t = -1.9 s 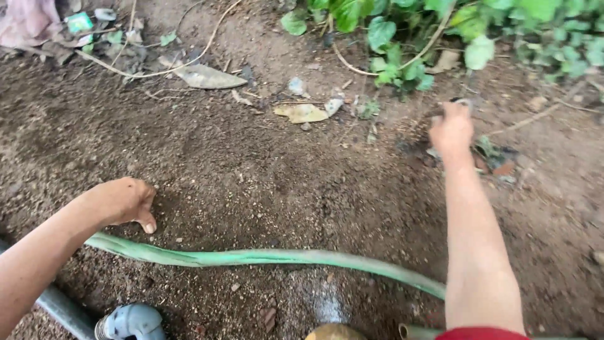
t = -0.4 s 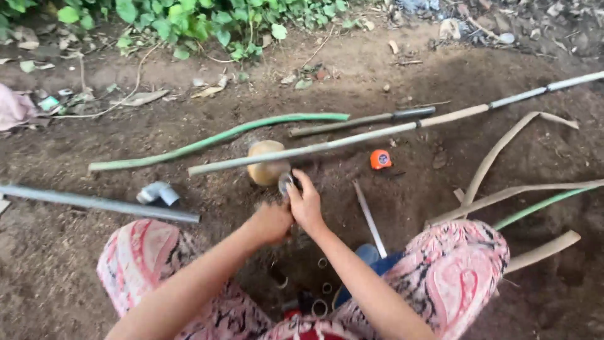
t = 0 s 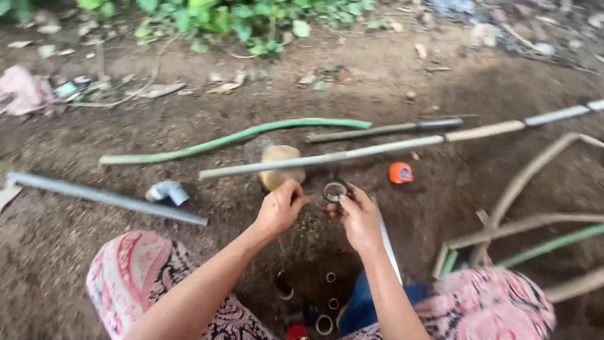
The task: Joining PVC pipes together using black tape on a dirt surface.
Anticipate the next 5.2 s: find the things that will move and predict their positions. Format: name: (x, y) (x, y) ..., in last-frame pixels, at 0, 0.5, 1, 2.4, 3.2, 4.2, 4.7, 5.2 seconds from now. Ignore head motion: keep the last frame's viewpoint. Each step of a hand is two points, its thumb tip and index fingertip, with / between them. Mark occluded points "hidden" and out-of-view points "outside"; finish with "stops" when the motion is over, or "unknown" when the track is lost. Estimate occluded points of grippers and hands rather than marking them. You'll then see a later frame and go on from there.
black tape roll: (335, 191) (314, 189) (312, 196) (319, 203) (322, 208) (309, 202) (312, 193) (301, 177)
left hand: (308, 200)/(301, 196) (316, 202)/(311, 190) (317, 209)/(315, 195) (328, 213)/(321, 192) (317, 226)/(322, 199) (311, 211)/(312, 188) (316, 203)/(311, 171) (301, 190)/(300, 155)
right hand: (341, 196)/(343, 186) (321, 196)/(321, 182) (323, 196)/(320, 189) (332, 190)/(330, 189) (370, 163)/(365, 164) (361, 194)/(371, 171) (377, 166)/(375, 161) (312, 176)/(309, 173)

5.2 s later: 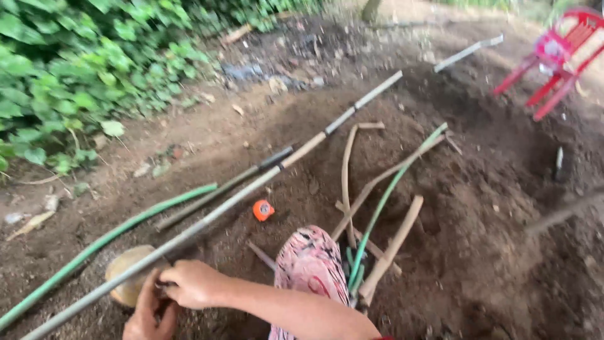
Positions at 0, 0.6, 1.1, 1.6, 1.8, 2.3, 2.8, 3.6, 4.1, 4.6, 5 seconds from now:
black tape roll: (162, 297) (160, 310) (171, 309) (181, 321) (173, 317) (139, 307) outside outside outside outside (73, 335)
short pale PVC pipe with grey coupling: (104, 289) (104, 289) (104, 289) (104, 289) (104, 289) (104, 289) (139, 297) (89, 307) (74, 306) (67, 327) (72, 328)
long pipe with black taped joints: (303, 151) (303, 151) (303, 151) (303, 151) (303, 151) (303, 151) (265, 171) (246, 174) (246, 174) (246, 174) (260, 179)
left hand: (174, 308)/(156, 273) (169, 320)/(144, 289) (176, 327)/(157, 298) (186, 333)/(170, 308) (183, 327)/(179, 313) (146, 316)/(142, 311) outside outside (55, 331)/(57, 330) (50, 331)/(51, 330) (53, 329)/(55, 326)
right hand: (171, 291)/(168, 289) (166, 300)/(160, 299) (183, 305)/(185, 298) (187, 298)/(186, 304) (181, 299)/(184, 302) (135, 296)/(142, 297) (212, 240)/(196, 235) (169, 256)/(161, 252) (159, 264)/(151, 258) (161, 279)/(147, 268) (228, 258)/(221, 253)

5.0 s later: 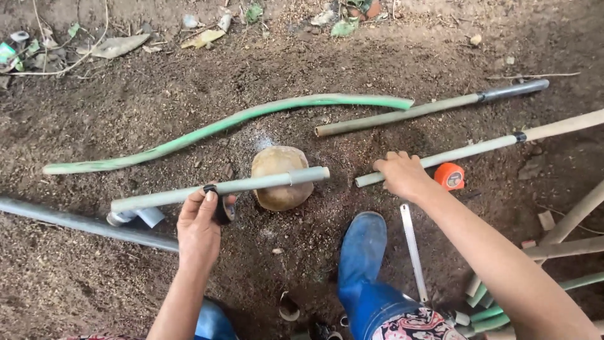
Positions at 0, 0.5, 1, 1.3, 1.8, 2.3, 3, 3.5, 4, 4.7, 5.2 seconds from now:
black tape roll: (224, 210) (238, 213) (238, 215) (239, 216) (239, 216) (241, 217) (241, 218) (240, 220) (238, 217) (211, 208) (220, 206)
short pale PVC pipe with grey coupling: (223, 188) (238, 193) (239, 194) (239, 194) (239, 195) (239, 197) (241, 197) (244, 197) (241, 196) (212, 186) (211, 186)
long pipe with black taped joints: (545, 131) (552, 120) (550, 121) (548, 121) (546, 122) (544, 124) (548, 122) (545, 122) (546, 124) (517, 139) (513, 138)
left hand: (208, 193)/(209, 191) (222, 197)/(223, 195) (222, 199)/(225, 196) (222, 201)/(225, 197) (223, 202)/(224, 199) (225, 204)/(227, 200) (228, 210)/(226, 202) (228, 211)/(226, 202) (226, 209)/(225, 201) (193, 196)/(194, 195) (206, 198)/(208, 196)
right hand: (385, 185)/(378, 169) (367, 171)/(359, 162) (363, 171)/(346, 161) (359, 170)/(339, 160) (348, 178)/(329, 162) (334, 186)/(317, 161) (334, 185)/(320, 175) (349, 184)/(340, 174) (340, 184)/(332, 180) (312, 176)/(303, 159) (311, 179)/(300, 160)

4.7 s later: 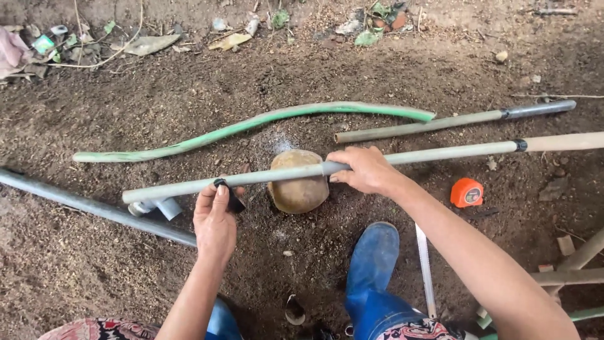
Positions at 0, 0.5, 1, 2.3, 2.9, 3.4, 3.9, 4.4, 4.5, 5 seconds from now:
black tape roll: (233, 200) (242, 200) (243, 194) (258, 197) (259, 198) (262, 198) stops
left hand: (218, 187)/(219, 187) (229, 191)/(231, 189) (228, 184)/(229, 183) (243, 187)/(246, 187) (244, 189)/(247, 188) (249, 188)/(251, 189) (249, 191)/(251, 189) (253, 191)/(255, 189) stops
right hand: (333, 176)/(324, 159) (331, 179)/(321, 160) (326, 184)/(319, 165) (329, 182)/(323, 167) (332, 186)/(320, 165) (335, 187)/(329, 169) (349, 184)/(342, 169) (341, 178)/(333, 158) (336, 181)/(330, 157) (332, 181)/(327, 164)

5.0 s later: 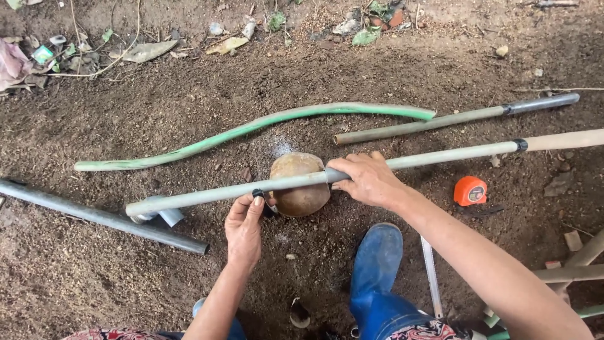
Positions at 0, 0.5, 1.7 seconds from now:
black tape roll: (267, 205) (267, 207) (289, 217)
left hand: (257, 197)/(259, 196) (259, 197)/(260, 197) (289, 215)/(287, 209)

